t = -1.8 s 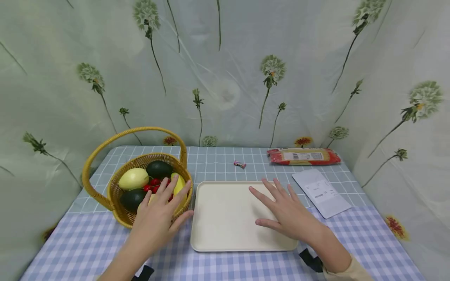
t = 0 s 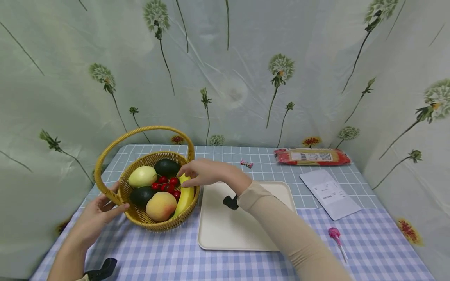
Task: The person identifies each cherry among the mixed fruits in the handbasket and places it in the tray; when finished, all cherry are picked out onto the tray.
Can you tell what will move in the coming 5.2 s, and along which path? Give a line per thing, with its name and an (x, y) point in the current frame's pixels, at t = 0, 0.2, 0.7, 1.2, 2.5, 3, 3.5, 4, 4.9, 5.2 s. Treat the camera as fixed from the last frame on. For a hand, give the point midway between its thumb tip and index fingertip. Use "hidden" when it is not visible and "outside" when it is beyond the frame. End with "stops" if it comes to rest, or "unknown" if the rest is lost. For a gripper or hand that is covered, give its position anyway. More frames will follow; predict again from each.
dark red cherry: (170, 189) (170, 189) (170, 189) hidden (170, 190) (172, 188) (173, 190) (173, 188) (202, 178) (212, 184)
right hand: (176, 184) (170, 182) (157, 183) (158, 188) (165, 188) (168, 188) (168, 191) (168, 188) (197, 184) (209, 190)

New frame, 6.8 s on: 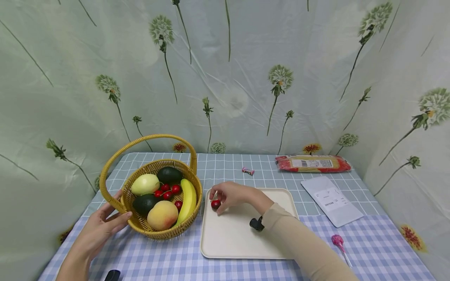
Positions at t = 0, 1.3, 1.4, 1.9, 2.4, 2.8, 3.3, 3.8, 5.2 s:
right hand: (212, 209) (209, 201) (206, 197) (181, 189) (166, 191) (165, 192) (170, 196) stops

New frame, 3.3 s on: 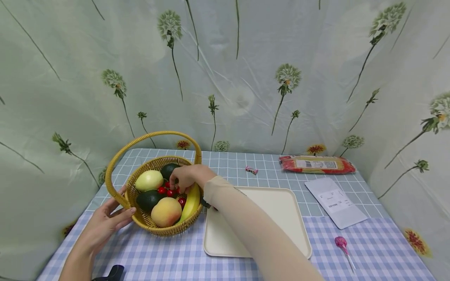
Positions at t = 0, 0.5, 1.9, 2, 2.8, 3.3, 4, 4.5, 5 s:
red cherry: hidden (179, 193) (180, 191) (184, 190) (217, 190) (228, 198) (230, 204) stops
right hand: (174, 193) (177, 197) (177, 194) (180, 193) (214, 194) (226, 200) (228, 207) (229, 207) (225, 197)

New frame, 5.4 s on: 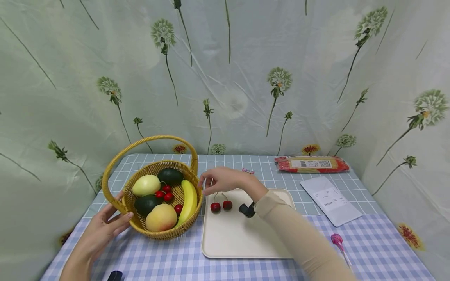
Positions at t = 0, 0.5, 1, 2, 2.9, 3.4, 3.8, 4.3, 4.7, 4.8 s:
red cherry: (168, 197) (168, 197) (168, 197) hidden hidden (168, 201) (169, 200) (170, 195) (175, 195) (176, 192)
right hand: (199, 193) (176, 193) (161, 194) (159, 199) (161, 204) (167, 205) (166, 203) (167, 198) (172, 197) (174, 197)

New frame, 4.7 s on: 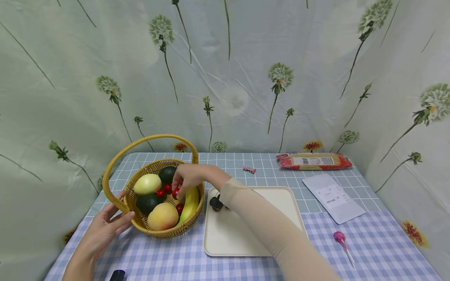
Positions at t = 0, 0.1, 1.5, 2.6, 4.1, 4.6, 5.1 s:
red cherry: (176, 194) (177, 191) (239, 194) (240, 215) (240, 215) (240, 215) (241, 211)
right hand: (173, 196) (175, 196) (238, 198) (239, 208) (224, 209) (232, 210) (238, 215)

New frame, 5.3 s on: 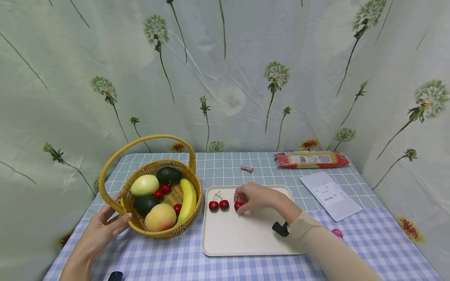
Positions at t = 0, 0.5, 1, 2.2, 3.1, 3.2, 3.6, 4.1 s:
right hand: (236, 211) (232, 206) (229, 197) (160, 189) (154, 192) (155, 192) (155, 194) (160, 200)

